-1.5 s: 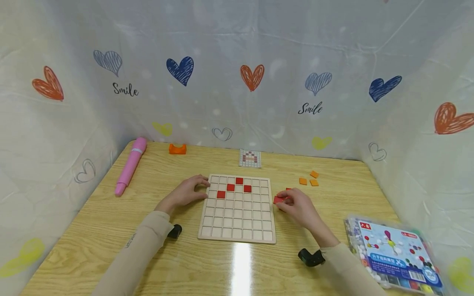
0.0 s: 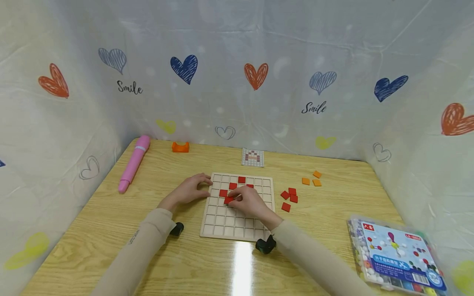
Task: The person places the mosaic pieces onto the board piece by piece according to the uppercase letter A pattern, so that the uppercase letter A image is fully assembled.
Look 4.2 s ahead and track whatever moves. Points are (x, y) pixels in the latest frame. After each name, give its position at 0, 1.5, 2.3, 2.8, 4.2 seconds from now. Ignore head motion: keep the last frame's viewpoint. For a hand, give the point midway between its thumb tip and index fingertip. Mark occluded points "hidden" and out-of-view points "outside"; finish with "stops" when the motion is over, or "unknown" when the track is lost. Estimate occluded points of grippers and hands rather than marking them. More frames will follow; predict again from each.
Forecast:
right hand: (226, 201) (221, 202) (261, 200) (294, 208) (286, 209)

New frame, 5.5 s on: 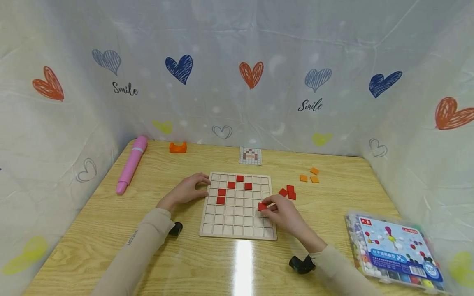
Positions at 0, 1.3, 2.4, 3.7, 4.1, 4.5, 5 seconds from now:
red square mosaic tile: (262, 207) (221, 209) stops
right hand: (260, 209) (221, 210) (221, 207) (295, 193) (292, 194) (291, 197) (293, 198)

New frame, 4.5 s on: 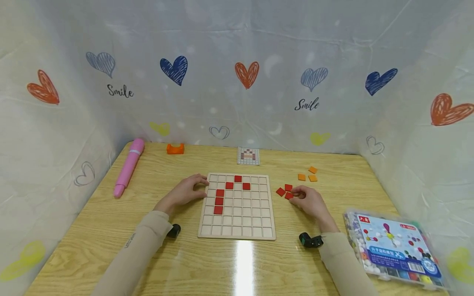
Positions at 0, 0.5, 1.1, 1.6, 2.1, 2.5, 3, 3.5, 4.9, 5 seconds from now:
red square mosaic tile: (289, 196) (290, 197) (290, 192) (275, 190) (259, 195) (257, 195) stops
right hand: (289, 196) (291, 197) (289, 193) (273, 190) (257, 195) (254, 195) (253, 195) (256, 194) (288, 187) (287, 188)

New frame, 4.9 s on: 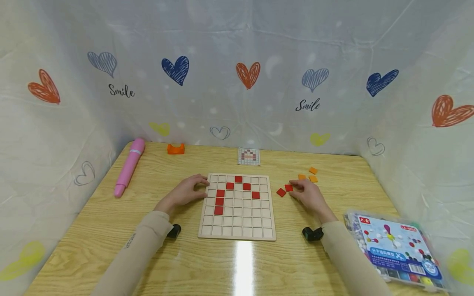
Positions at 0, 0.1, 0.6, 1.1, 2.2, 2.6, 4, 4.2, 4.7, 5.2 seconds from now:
red square mosaic tile: (289, 187) (289, 188) (293, 190) (294, 191) (268, 201) (260, 204) (256, 204) stops
right hand: (289, 187) (288, 188) (292, 191) (293, 192) (266, 202) (259, 204) (256, 204) (255, 204) (271, 202) (297, 199)

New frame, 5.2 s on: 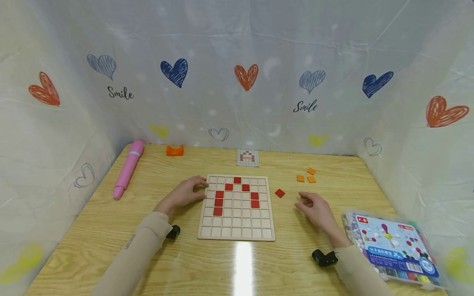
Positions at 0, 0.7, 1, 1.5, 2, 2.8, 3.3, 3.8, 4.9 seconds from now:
red square mosaic tile: (280, 193) (280, 193) (280, 193) (280, 192) (280, 192) (278, 196) (270, 203) (262, 213) (256, 213)
right hand: (296, 199) (282, 194) (281, 194) (281, 195) (279, 194) (277, 195) (268, 204) (260, 213) (254, 214)

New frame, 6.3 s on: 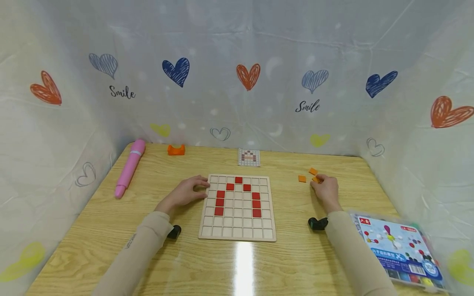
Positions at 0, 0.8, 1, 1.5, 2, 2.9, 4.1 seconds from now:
orange square mosaic tile: (315, 179) (316, 179) (315, 179) (314, 180) (290, 183) (239, 202) (229, 204)
right hand: (313, 179) (314, 179) (315, 179) (314, 180) (290, 183) (237, 202) (228, 203)

